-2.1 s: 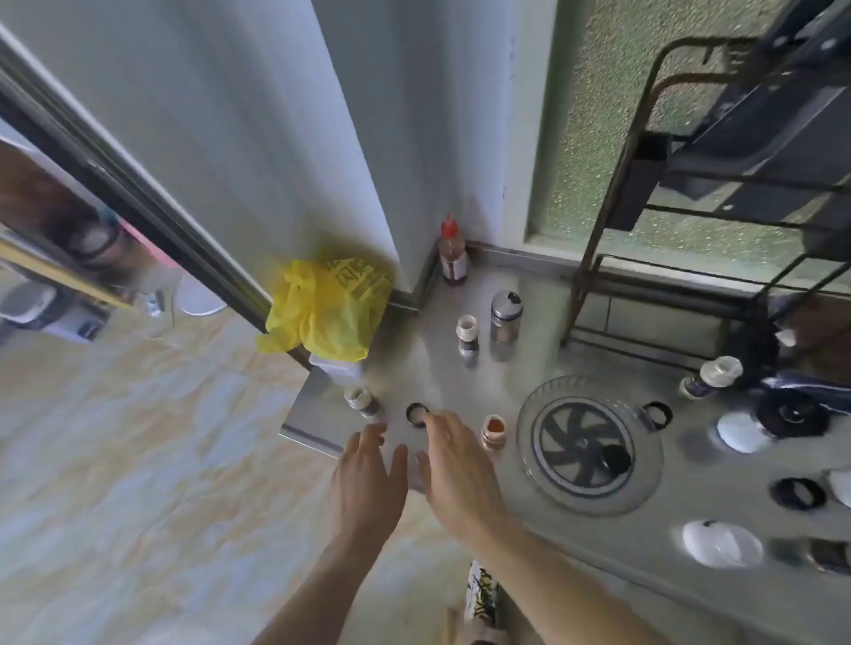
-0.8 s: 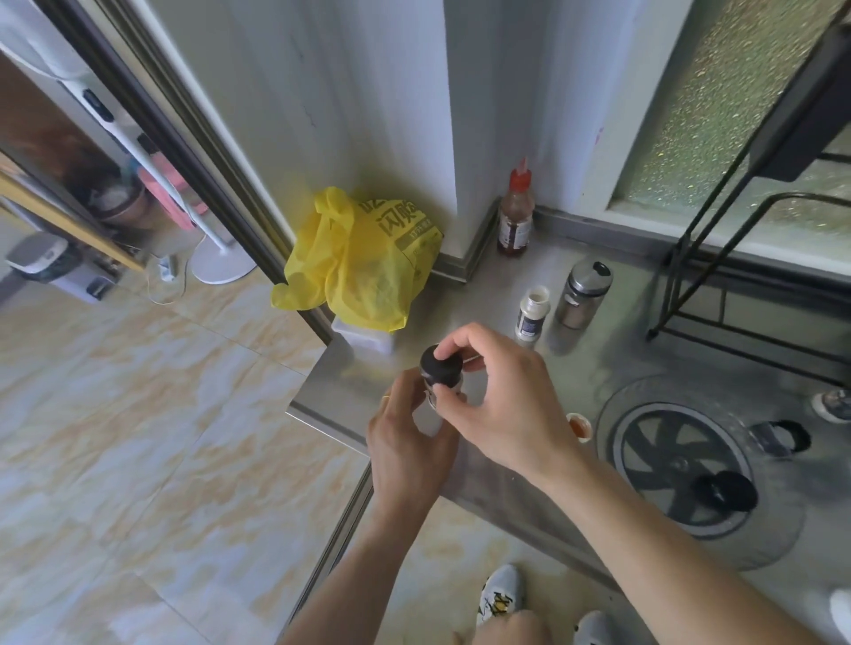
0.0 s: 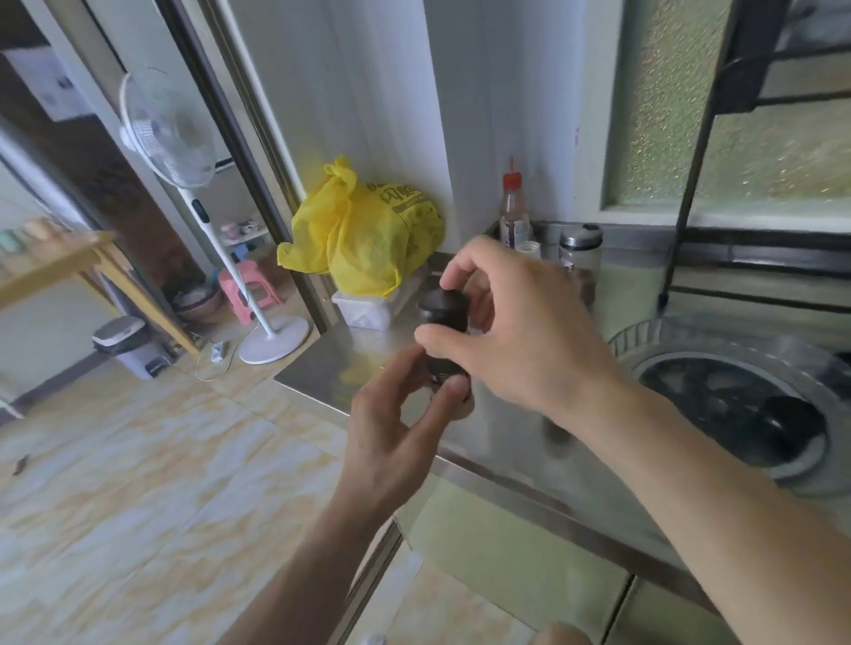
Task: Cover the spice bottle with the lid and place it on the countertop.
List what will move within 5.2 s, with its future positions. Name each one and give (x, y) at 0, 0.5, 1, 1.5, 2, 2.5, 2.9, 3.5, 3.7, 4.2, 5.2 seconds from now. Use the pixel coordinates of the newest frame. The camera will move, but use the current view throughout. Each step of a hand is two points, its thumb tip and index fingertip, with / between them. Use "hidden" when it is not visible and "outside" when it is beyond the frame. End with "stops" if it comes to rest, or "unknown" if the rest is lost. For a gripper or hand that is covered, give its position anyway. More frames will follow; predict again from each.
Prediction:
beige spice bottle with black label: (447, 368) (461, 422) (465, 391) (480, 402) (457, 400) (427, 355) stops
black bottle lid: (443, 307) (455, 344) (465, 310) (481, 322) (454, 331) (422, 317) stops
black bottle lid: (791, 423) (791, 423) (791, 423) (791, 423) (791, 423) (791, 423) (791, 423) (759, 387) (636, 323) (598, 336) (585, 335)
left hand: (456, 378)/(456, 363) (477, 427)/(467, 396) (482, 402)/(479, 368) (498, 412)/(493, 387) (477, 412)/(468, 384) (446, 361)/(425, 352) (452, 369)/(414, 335) (585, 390)/(561, 366) (592, 396)/(571, 366) (595, 398)/(579, 366) (581, 392)/(569, 360)
right hand: (420, 326)/(444, 287) (426, 379)/(470, 339) (436, 345)/(465, 306) (448, 353)/(481, 314) (447, 365)/(458, 322) (589, 432)/(591, 375) (805, 429)/(793, 368) (729, 401)/(740, 357) (625, 348)/(636, 300) (588, 354)/(587, 315) (563, 361)/(569, 309)

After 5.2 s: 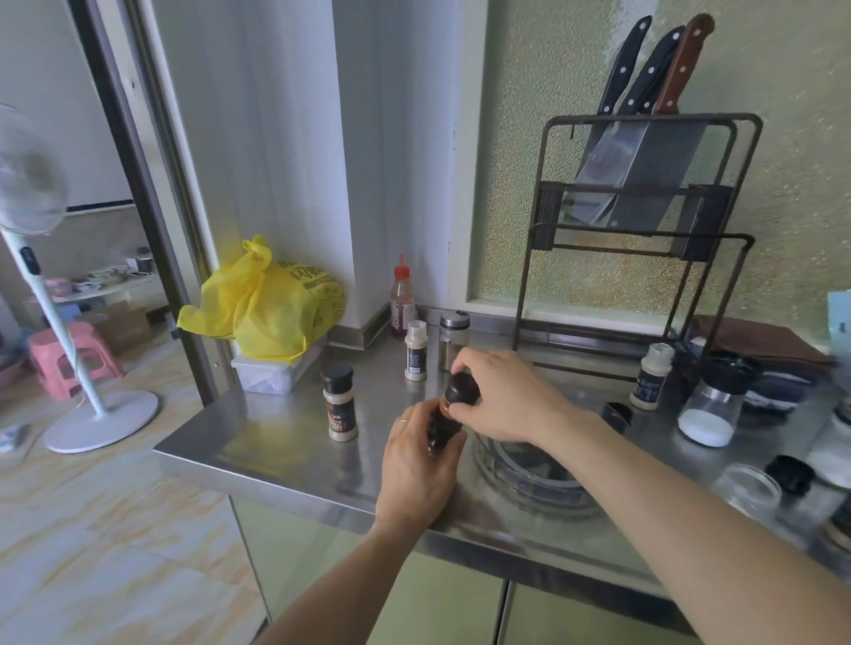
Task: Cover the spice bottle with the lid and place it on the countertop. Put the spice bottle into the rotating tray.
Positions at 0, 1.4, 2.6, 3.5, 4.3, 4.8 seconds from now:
black bottle lid: (463, 390) (467, 402) (455, 400) (440, 400) stops
cream spice bottle with dark label: (416, 351) (416, 351) (416, 351) (416, 351) (421, 354) (435, 325)
black bottle lid: (617, 415) (617, 415) (617, 415) (617, 415) (617, 415) (619, 395)
left hand: (462, 434)/(452, 410) (442, 434)/(457, 429) (449, 423)/(453, 434) (450, 440)/(442, 416) (439, 348)/(416, 326) (451, 323)/(429, 315)
right hand: (450, 407)/(452, 370) (481, 422)/(448, 401) (442, 413)/(449, 380) (435, 418)/(432, 384) (638, 380)/(595, 362) (636, 395)/(622, 391)

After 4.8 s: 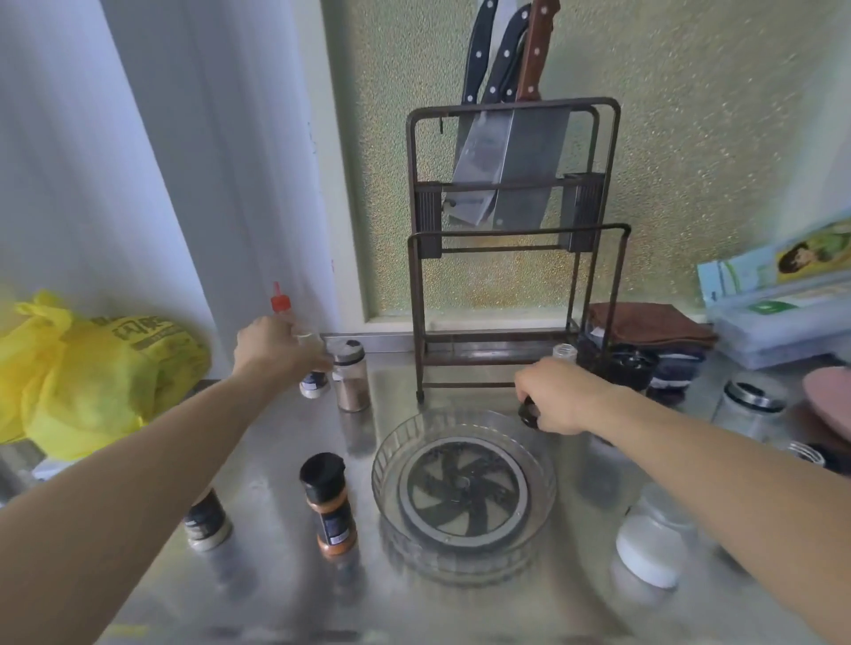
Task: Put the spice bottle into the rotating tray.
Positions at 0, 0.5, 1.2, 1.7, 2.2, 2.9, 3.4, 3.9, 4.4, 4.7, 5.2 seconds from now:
cream spice bottle with dark label: (311, 372) (497, 366) (586, 512) (559, 518) (553, 518) (550, 521) (552, 485) (600, 436) (589, 463) stops
black bottle lid: (531, 412) (546, 287) (639, 477) (606, 490) (593, 491) (582, 495) (576, 454) (614, 392) (596, 425) stops
glass jar of white salt: (656, 539) (656, 539) (656, 539) (656, 539) (656, 539) (656, 539) (656, 539) (656, 539) (656, 539) (656, 539) (671, 525)
left hand: (334, 363)/(305, 359) (532, 379)/(499, 356) (631, 540)/(607, 492) (597, 542)/(577, 494) (589, 544)/(570, 496) (589, 550)/(562, 502) (588, 512)/(558, 473) (628, 480)/(589, 430) (685, 540)/(636, 481) (701, 568)/(640, 492) (722, 563)/(663, 503)
right hand: (547, 409)/(533, 404) (525, 308)/(549, 273) (651, 506)/(602, 468) (596, 530)/(558, 461) (577, 524)/(544, 451) (565, 530)/(556, 461) (565, 490)/(561, 452) (605, 414)/(615, 401) (591, 452)/(596, 410) (738, 380)/(729, 354) outside

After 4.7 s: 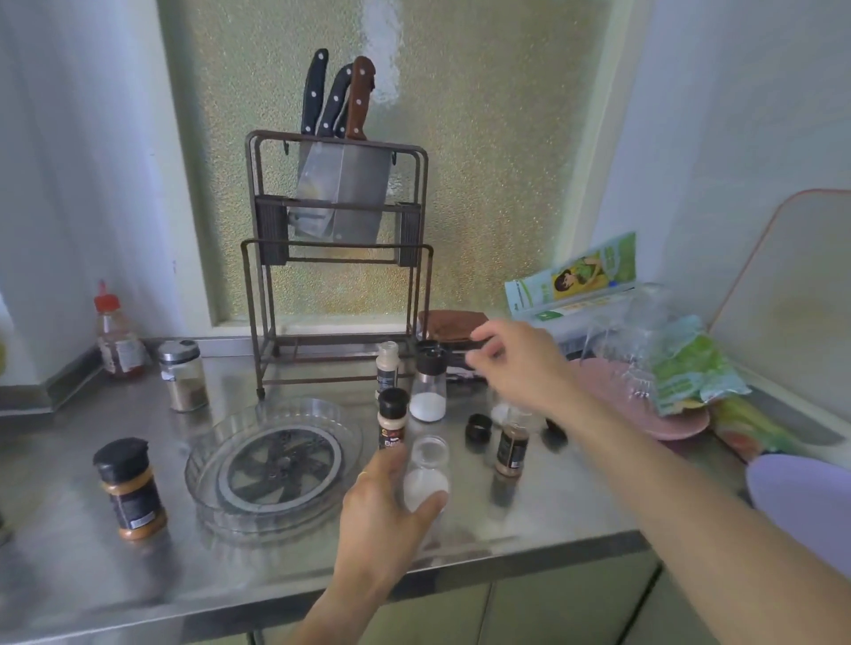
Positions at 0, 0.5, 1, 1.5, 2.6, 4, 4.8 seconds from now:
beige jar lid: (674, 481) (676, 486) (610, 416) (444, 437) (428, 444) (436, 441) (416, 442)
left hand: (444, 494)/(412, 445) (463, 490)/(432, 454) (465, 492)/(434, 454) (461, 493)/(434, 457) (449, 487)/(430, 449) (449, 488)/(431, 457) (431, 491)/(402, 458)
right hand: (468, 355)/(470, 338) (659, 463)/(657, 439) (590, 431)/(593, 395) (440, 449)/(451, 418) (447, 445)/(412, 448) (422, 465)/(416, 420) (420, 465)/(435, 425)

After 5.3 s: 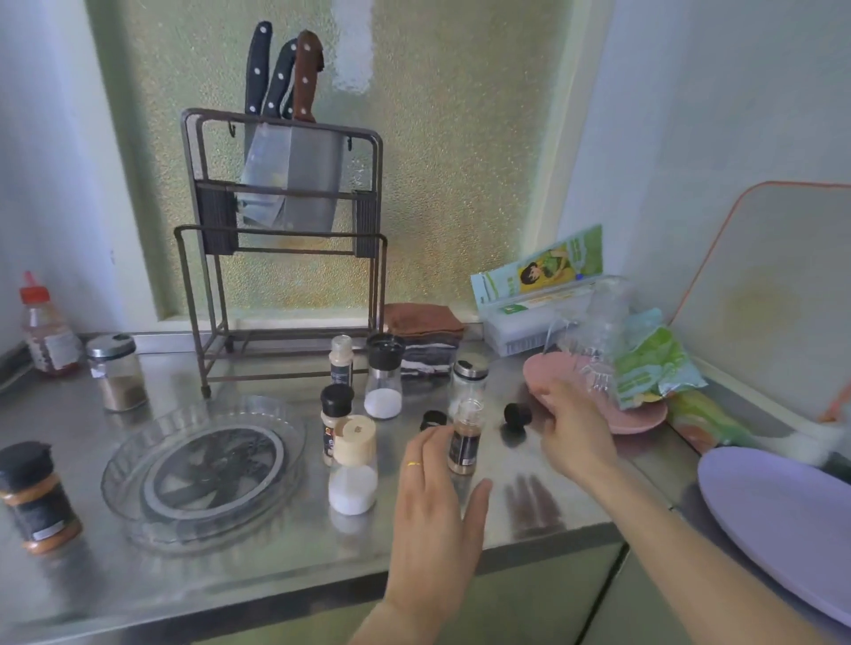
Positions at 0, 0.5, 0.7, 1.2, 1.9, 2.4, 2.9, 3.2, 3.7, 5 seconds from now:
brown spice bottle with black label: (464, 440) (464, 437) (466, 441) (474, 456) (474, 458) (475, 458) (475, 458) (474, 463) (535, 458) (535, 468)
black bottle lid: (517, 415) (518, 425) (511, 393) (483, 422) (478, 423) (476, 423) (476, 422) (481, 428) (542, 418) (547, 417)
pale spice bottle with dark label: (342, 362) (342, 362) (342, 362) (342, 362) (342, 362) (342, 362) (342, 362) (342, 362) (342, 362) (339, 331)
left hand: (487, 479)/(457, 431) (471, 456)/(449, 416) (475, 457)/(460, 432) (480, 472)/(470, 450) (477, 469)/(466, 452) (475, 470)/(464, 452) (476, 468)/(461, 453) (483, 473)/(463, 447) (494, 454)/(486, 426) (342, 320)/(337, 299)
right hand: (550, 423)/(538, 396) (527, 438)/(506, 417) (506, 411)/(504, 384) (482, 446)/(477, 416) (457, 441)/(451, 393) (449, 437)/(454, 391) (459, 436)/(484, 430) (461, 455)/(474, 425) (522, 442)/(544, 414) (431, 429)/(417, 405)

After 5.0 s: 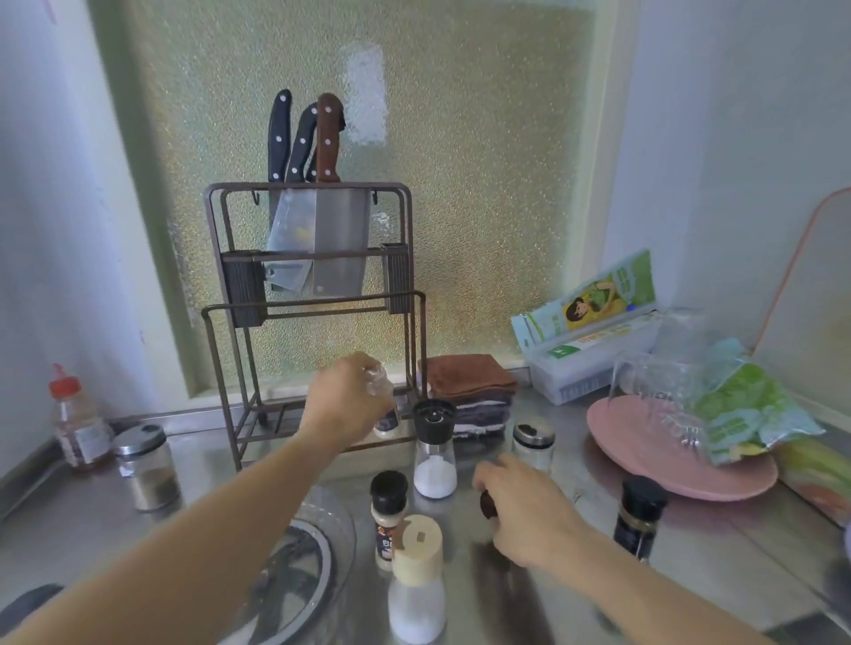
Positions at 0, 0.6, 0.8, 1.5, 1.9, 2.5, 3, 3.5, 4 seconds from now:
pale spice bottle with dark label: (382, 402) (568, 510) (563, 572) (547, 598) (544, 603) (542, 602) (545, 603) (546, 602) (538, 590)
black bottle lid: (489, 503) (624, 465) (586, 544) (561, 558) (557, 562) (550, 563) (551, 559) (553, 560) (546, 549)
left hand: (386, 392)/(378, 367) (579, 517)/(559, 477) (581, 587)/(562, 530) (577, 614)/(561, 595) (573, 611)/(558, 594) (573, 609)/(556, 590) (574, 607)/(559, 597) (574, 608)/(558, 598) (561, 596)/(545, 581)
right hand: (500, 516)/(479, 485) (613, 492)/(605, 438) (592, 570)/(565, 525) (549, 588)/(550, 527) (557, 586)/(534, 544) (533, 594)/(557, 565) (541, 583)/(578, 560) (570, 574)/(540, 548) (532, 574)/(522, 525)

